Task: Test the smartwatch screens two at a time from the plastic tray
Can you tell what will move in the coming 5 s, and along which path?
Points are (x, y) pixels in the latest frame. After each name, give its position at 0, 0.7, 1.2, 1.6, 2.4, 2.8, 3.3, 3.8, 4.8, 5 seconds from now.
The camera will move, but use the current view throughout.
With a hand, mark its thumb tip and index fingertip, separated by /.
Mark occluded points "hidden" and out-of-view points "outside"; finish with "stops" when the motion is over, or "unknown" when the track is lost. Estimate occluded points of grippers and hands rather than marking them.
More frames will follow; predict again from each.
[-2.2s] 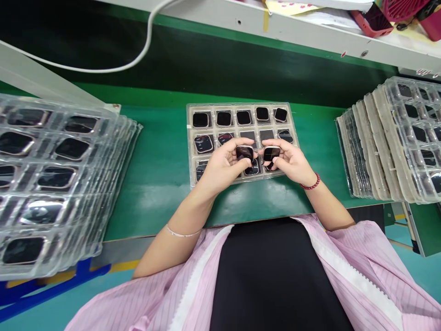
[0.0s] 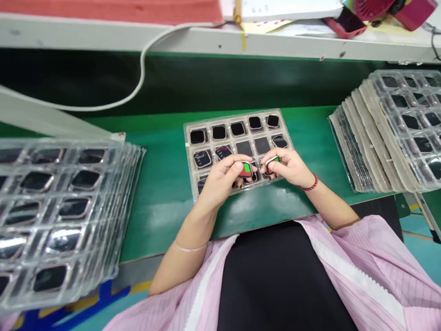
square smartwatch with black screen: (245, 168) (244, 166) (242, 167) (243, 167) (245, 163) (243, 165) (241, 165) (230, 152) (246, 165) (246, 165)
square smartwatch with black screen: (272, 165) (268, 160) (269, 163) (268, 160) (269, 158) (268, 159) (268, 159) (275, 146) (270, 159) (271, 158)
left hand: (246, 163)/(250, 162) (254, 172)/(251, 156) (254, 172)/(251, 159) (254, 172)/(250, 157) (251, 173)/(249, 151) (252, 173)/(248, 157) (251, 174)/(247, 157) (227, 154)/(241, 149) (251, 171)/(248, 149) (250, 169)/(249, 152)
right hand: (264, 165)/(261, 164) (268, 171)/(257, 156) (267, 170)/(258, 160) (269, 171)/(256, 155) (271, 170)/(259, 152) (272, 169)/(258, 151) (271, 169)/(257, 151) (278, 145)/(262, 144) (264, 168)/(260, 153) (265, 167)/(260, 153)

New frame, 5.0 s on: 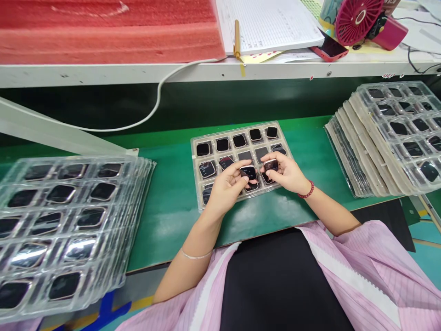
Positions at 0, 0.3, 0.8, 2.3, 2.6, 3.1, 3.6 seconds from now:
square smartwatch with black screen: (248, 173) (247, 172) (247, 172) (248, 174) (246, 172) (242, 193) outside
left hand: (252, 177)/(250, 161) (252, 176)/(249, 162) (253, 178)/(250, 163) (252, 178)/(251, 165) (252, 179)/(249, 163) (229, 210)/(261, 180) unknown
right hand: (265, 175)/(261, 161) (266, 174)/(262, 161) (266, 176)/(260, 163) (267, 175)/(260, 166) (267, 177)/(261, 165) (268, 175)/(263, 162) (277, 161)/(261, 155)

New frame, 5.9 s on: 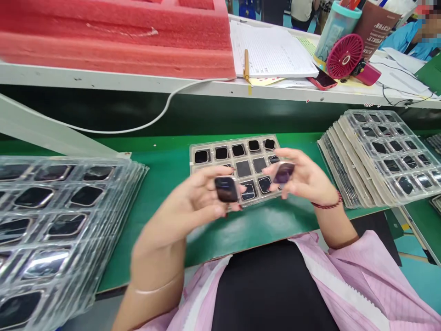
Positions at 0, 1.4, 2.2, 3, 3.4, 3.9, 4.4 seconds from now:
square smartwatch with black screen: hidden (247, 182) (250, 183) (243, 184) (242, 164) stops
square smartwatch with black screen: (283, 173) (266, 177) (263, 180) (262, 182) (267, 159) (259, 162) (259, 162)
square smartwatch with black screen: (203, 200) (203, 200) (203, 200) (203, 200) (204, 202) (204, 203) (235, 179)
square smartwatch with black screen: (276, 162) (276, 162) (276, 162) (276, 162) (275, 161) (274, 161) (263, 171)
right hand: (289, 191)/(273, 159) (269, 182)/(258, 166) (265, 185)/(254, 173) (262, 188)/(253, 176) (263, 162)/(262, 161) (276, 160)/(279, 159) (263, 174)/(255, 166)

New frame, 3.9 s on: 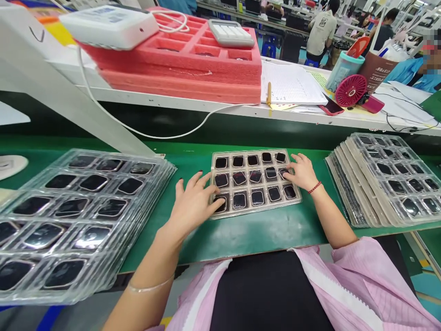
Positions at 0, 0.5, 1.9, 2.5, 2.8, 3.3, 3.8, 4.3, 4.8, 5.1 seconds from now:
square smartwatch with black screen: (221, 203) (251, 183) (256, 187) (255, 189) (256, 190) (255, 189) (256, 189) (255, 191) (256, 187) (255, 187)
square smartwatch with black screen: (284, 173) (274, 180) (275, 187) (275, 188) (275, 189) (275, 188) (275, 189) (273, 191) (276, 187) (275, 186)
left hand: (223, 196)/(220, 195) (257, 183)/(258, 176) (260, 193)/(260, 183) (260, 191)/(259, 186) (260, 191)/(260, 186) (260, 191)/(260, 186) (255, 194)/(260, 184) (259, 190)/(260, 185) (258, 188)/(260, 183) (259, 194)/(260, 183)
right hand: (286, 172)/(289, 171) (274, 183)/(267, 175) (272, 193)/(267, 182) (271, 189)/(267, 186) (270, 190)/(266, 187) (270, 189)/(267, 184) (271, 193)/(268, 186) (272, 191)/(264, 186) (275, 185)/(268, 181) (271, 193)/(267, 180)

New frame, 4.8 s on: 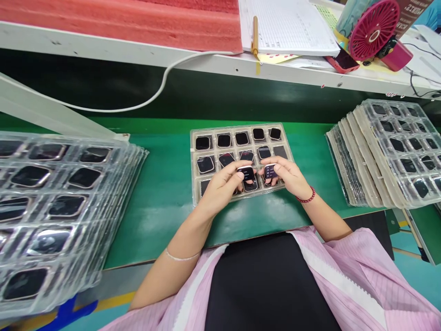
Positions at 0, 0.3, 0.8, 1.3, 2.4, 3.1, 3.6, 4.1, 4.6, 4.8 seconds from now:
left hand: (249, 173)/(252, 166) (251, 180)/(251, 166) (251, 175)/(253, 172) (250, 176)/(253, 172) (251, 181)/(250, 166) (251, 178)/(250, 165) (251, 180)/(249, 164) (245, 186)/(251, 165) (247, 178)/(247, 158) (249, 178)/(243, 157)
right hand: (269, 168)/(261, 164) (265, 178)/(259, 163) (265, 175)/(259, 173) (265, 176)/(259, 173) (267, 180)/(255, 167) (267, 177)/(256, 166) (267, 181)/(255, 165) (271, 180)/(256, 164) (267, 178)/(256, 158) (263, 185)/(253, 165)

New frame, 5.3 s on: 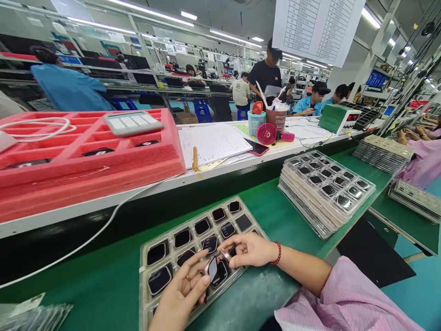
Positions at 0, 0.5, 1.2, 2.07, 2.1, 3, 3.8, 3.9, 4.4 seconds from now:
square smartwatch with black screen: (212, 268) (213, 269) (194, 280) hidden hidden (152, 318) stops
square smartwatch with black screen: (226, 255) (227, 256) (238, 243) (241, 222) stops
square smartwatch with black screen: hidden hidden (196, 297) (199, 292) (198, 288) (209, 260) (205, 268) stops
square smartwatch with black screen: (220, 275) (220, 275) (220, 275) (226, 266) (228, 263) (228, 249) (232, 248) (233, 249) (233, 243)
left hand: (213, 268)/(208, 252) (215, 268)/(215, 253) (204, 275)/(202, 259) (202, 288)/(199, 284) (202, 283)/(201, 277) (210, 267)/(214, 246) (214, 270)/(213, 254) (213, 267)/(213, 253) (202, 273)/(206, 243)
right hand: (225, 273)/(216, 252) (225, 270)/(219, 251) (234, 244)/(231, 238) (222, 276)/(222, 267) (222, 271)/(223, 262) (229, 256)/(219, 243) (231, 259)/(220, 247) (232, 259)/(221, 247) (231, 253)/(223, 241)

